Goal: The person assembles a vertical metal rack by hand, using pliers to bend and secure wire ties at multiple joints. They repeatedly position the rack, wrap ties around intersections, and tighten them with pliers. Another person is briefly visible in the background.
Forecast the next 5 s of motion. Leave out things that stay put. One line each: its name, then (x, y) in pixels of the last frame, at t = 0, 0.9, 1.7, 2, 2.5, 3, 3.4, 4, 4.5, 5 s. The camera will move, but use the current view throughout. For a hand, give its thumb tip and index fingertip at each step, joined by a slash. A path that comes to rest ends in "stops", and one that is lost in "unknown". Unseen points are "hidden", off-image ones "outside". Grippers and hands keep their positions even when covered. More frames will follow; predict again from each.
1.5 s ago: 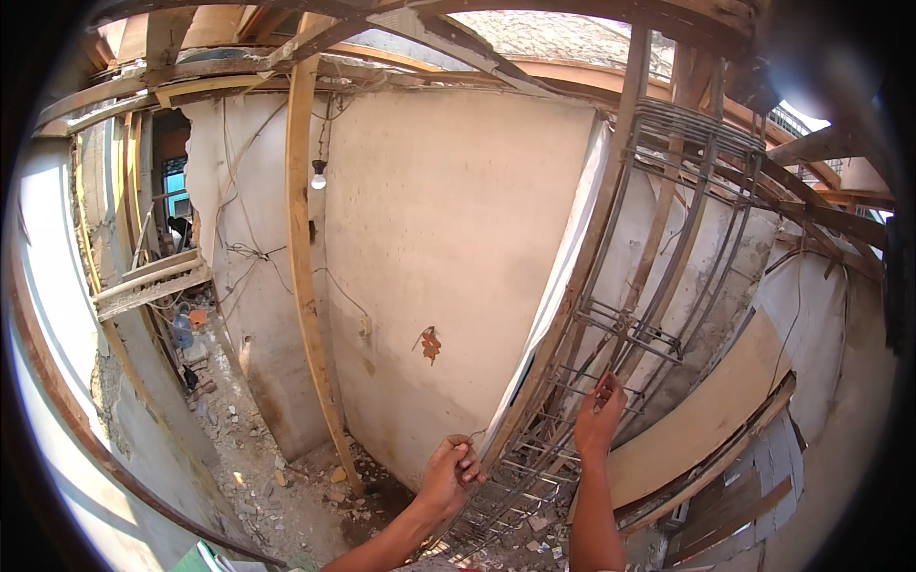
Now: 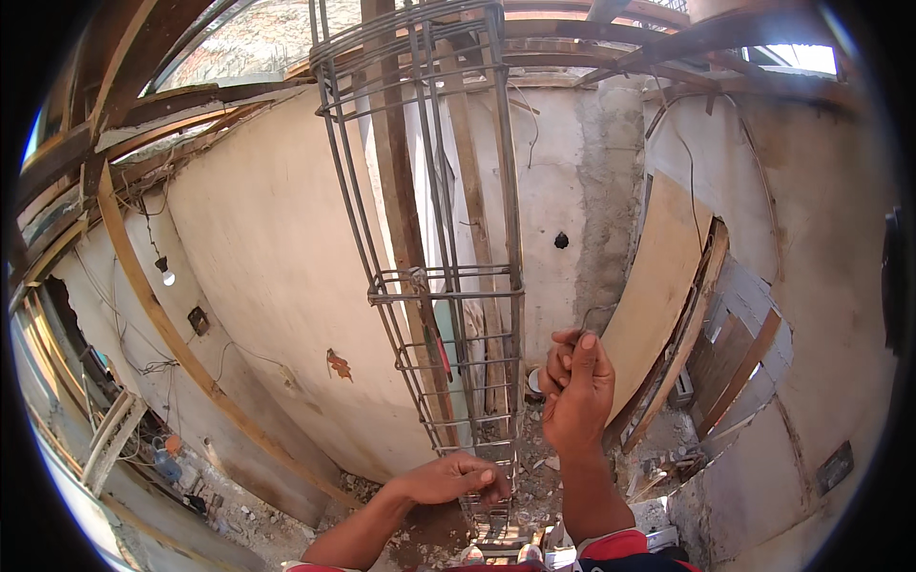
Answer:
thin wire tie: (593, 315) (490, 113) (485, 115) (489, 123) (499, 84) (512, 80) (498, 80) (499, 93) (498, 81) (498, 80)
left hand: (493, 469)/(489, 490) (476, 103)/(482, 107) (484, 117)/(485, 114) (503, 162)/(515, 133) (499, 87)/(504, 72) (510, 102)/(513, 97) (514, 109)/(519, 97) (507, 114)/(513, 101) (514, 94)/(513, 81) (483, 118)/(477, 114)
right hand: (590, 330)/(558, 334) (493, 119)/(500, 117) (488, 100)/(469, 106) (483, 99)/(464, 106) (504, 77)/(493, 75) (519, 71)/(509, 68) (481, 58)/(480, 63) (473, 59)/(458, 67) (488, 84)/(480, 71) (502, 91)/(500, 83)

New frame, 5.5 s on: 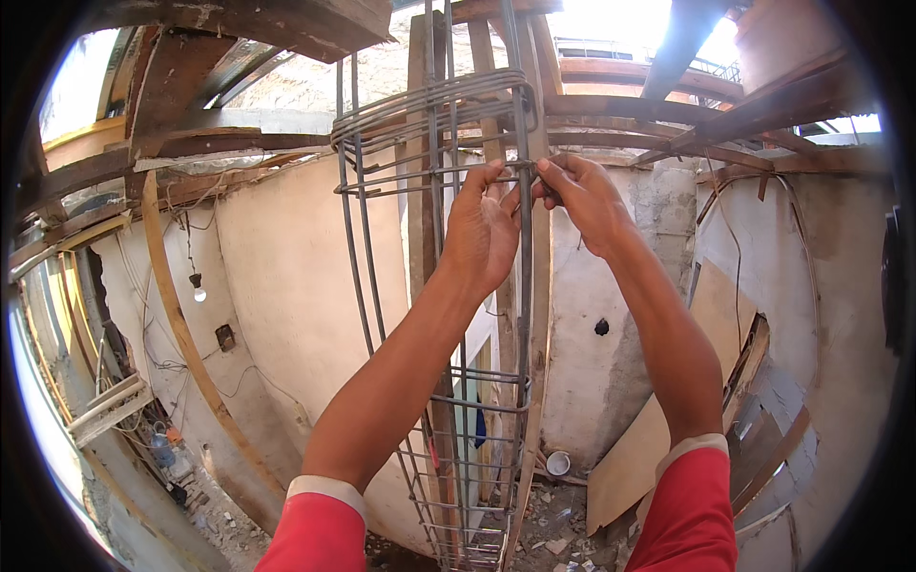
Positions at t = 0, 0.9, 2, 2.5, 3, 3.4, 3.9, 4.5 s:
metal pliers with red and green handles: (429, 422) (429, 422) (489, 417) (634, 233) (582, 196) (593, 214) (601, 213) (572, 185)
left hand: (501, 166)/(517, 163) (507, 151)/(523, 164) (518, 142)/(540, 158) (512, 144)/(532, 155) (509, 146)/(531, 156) (505, 147)/(531, 157) (508, 146)/(533, 162) (493, 146)/(503, 166)
right hand: (542, 163)/(538, 174) (546, 176)/(547, 168) (468, 430)/(479, 411) (641, 284)/(650, 238) (613, 232)/(609, 188) (604, 252)/(615, 222) (611, 235)/(621, 245) (607, 207)/(609, 189)

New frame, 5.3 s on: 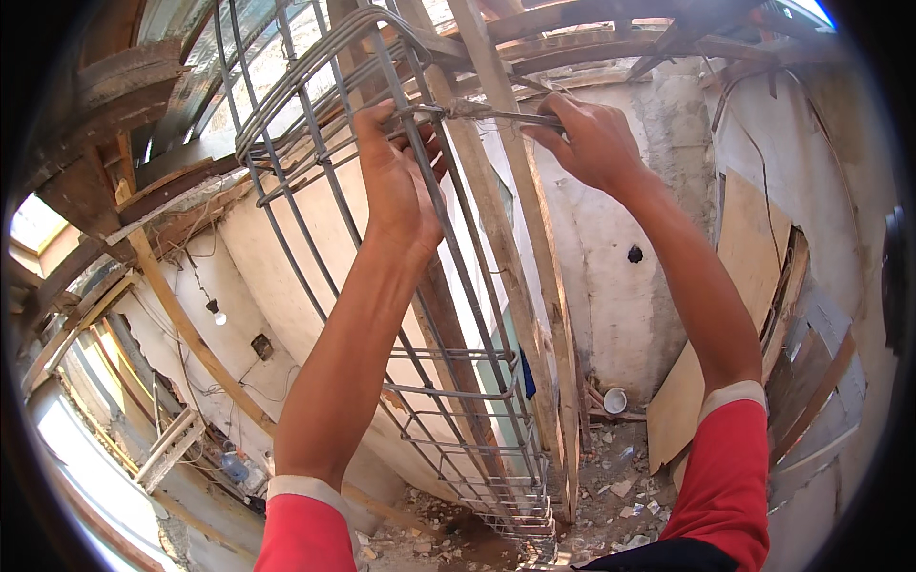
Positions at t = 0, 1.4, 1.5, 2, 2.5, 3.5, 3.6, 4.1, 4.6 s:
metal pliers with red and green handles: (504, 116) (477, 135) (489, 127) (468, 139) (518, 123) (536, 139) (540, 125) (541, 157) (550, 124)
left hand: (372, 103)/(413, 119) (368, 85)/(344, 54) (370, 83)/(344, 54) (371, 80)/(343, 55) (374, 68)/(344, 37) (395, 70)/(360, 48) (396, 70)/(360, 48) (388, 67)/(373, 33) (387, 66)/(367, 39)
right hand: (526, 132)/(540, 108) (492, 165)/(508, 145) (512, 149)/(528, 123) (482, 146)/(489, 138) (527, 160)/(552, 166) (571, 177)/(591, 157) (581, 144)/(599, 101) (573, 156)/(590, 212) (596, 160)/(615, 120)

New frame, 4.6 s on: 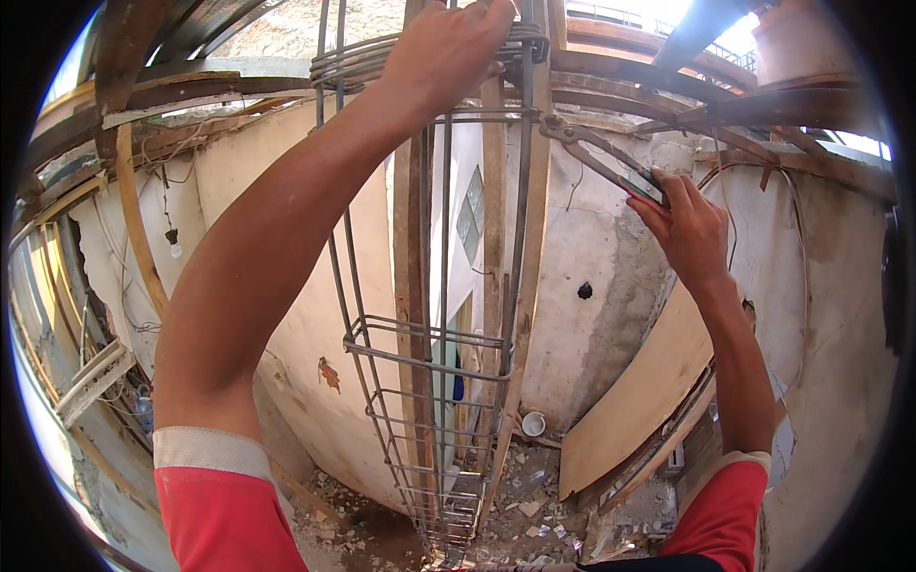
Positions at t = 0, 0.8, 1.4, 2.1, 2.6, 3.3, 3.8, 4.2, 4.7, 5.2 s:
metal pliers with red and green handles: (604, 162) (606, 169) (591, 184) (577, 192) (584, 191) (585, 196) (602, 196) (605, 199) (618, 193) (618, 170)
left hand: (490, 58)/(487, 27) (494, 66)/(487, 35) (488, 68)/(484, 34) (494, 67)/(483, 32) (498, 62)/(487, 27) (509, 64)/(486, 16) (577, 258)/(571, 254) (546, 136)/(581, 138) (555, 139)/(593, 148) (560, 127)/(578, 128)
right hand: (631, 201)/(654, 177) (639, 210)/(658, 180) (607, 226)/(631, 209) (590, 234)/(603, 244) (613, 214)/(599, 237) (601, 226)/(588, 248) (620, 210)/(611, 204) (623, 202)/(610, 199) (622, 201)/(621, 192) (640, 210)/(662, 196)

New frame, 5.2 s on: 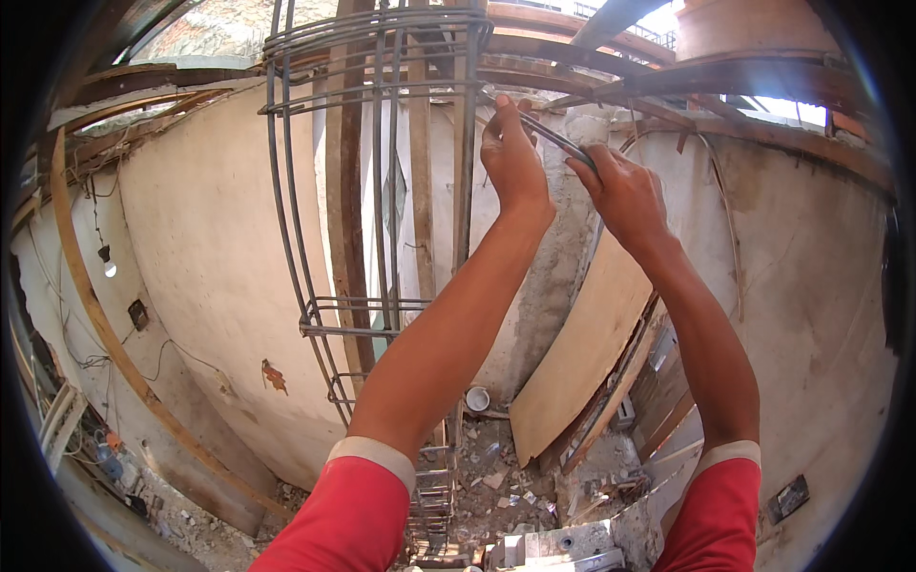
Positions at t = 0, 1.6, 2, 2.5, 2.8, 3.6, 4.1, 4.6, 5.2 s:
metal pliers with red and green handles: (547, 136) (547, 180) (531, 170) (538, 186) (553, 231) (472, 469) (469, 458) (395, 440) (376, 464)
left hand: (494, 100)/(508, 101) (505, 110)/(530, 132) (513, 119)/(533, 138) (505, 116)/(530, 140) (535, 175)/(552, 182) (450, 425)/(459, 423) (349, 453)/(361, 452) (300, 485)/(314, 483) (284, 502)/(296, 501)
right hand: (569, 168)/(588, 155) (569, 189)/(557, 210) (559, 195)/(552, 208) (561, 204)/(544, 220) (566, 266)/(552, 274) (485, 489)/(479, 488) (449, 495)/(450, 478) (386, 423)/(393, 427) (362, 451)/(373, 435)

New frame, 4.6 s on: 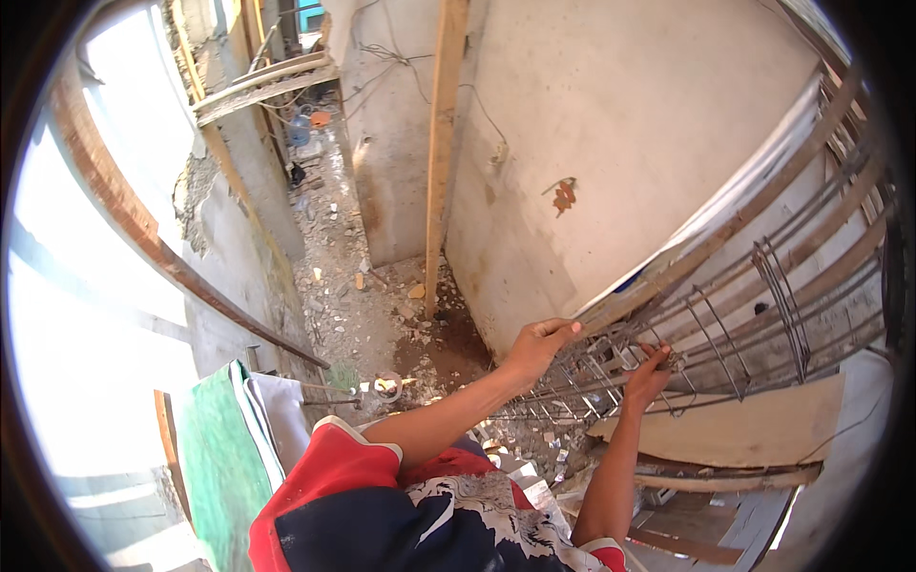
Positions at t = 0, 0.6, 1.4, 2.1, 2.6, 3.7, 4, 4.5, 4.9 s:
metal pliers with red and green handles: (648, 357) (624, 361) hidden hidden hidden hidden hidden hidden hidden
thin wire tie: hidden hidden (505, 316) (465, 348) (521, 332) (504, 348) (503, 362) (538, 393) (547, 405)
left hand: (574, 324)/(578, 330) (540, 320)/(541, 325) (491, 295)/(501, 302) (456, 324)/(461, 329) (516, 335)/(509, 336) (501, 365)/(495, 361) (498, 373)/(496, 378) (527, 411)/(529, 404) (551, 417)/(549, 413)
right hand: (664, 343)/(653, 345) (632, 343)/(645, 339) (529, 312)/(525, 315) (470, 369)/(470, 377) (531, 326)/(518, 325) (505, 334)/(497, 335) (515, 353)/(515, 340) (553, 389)/(541, 383) (548, 410)/(544, 399)

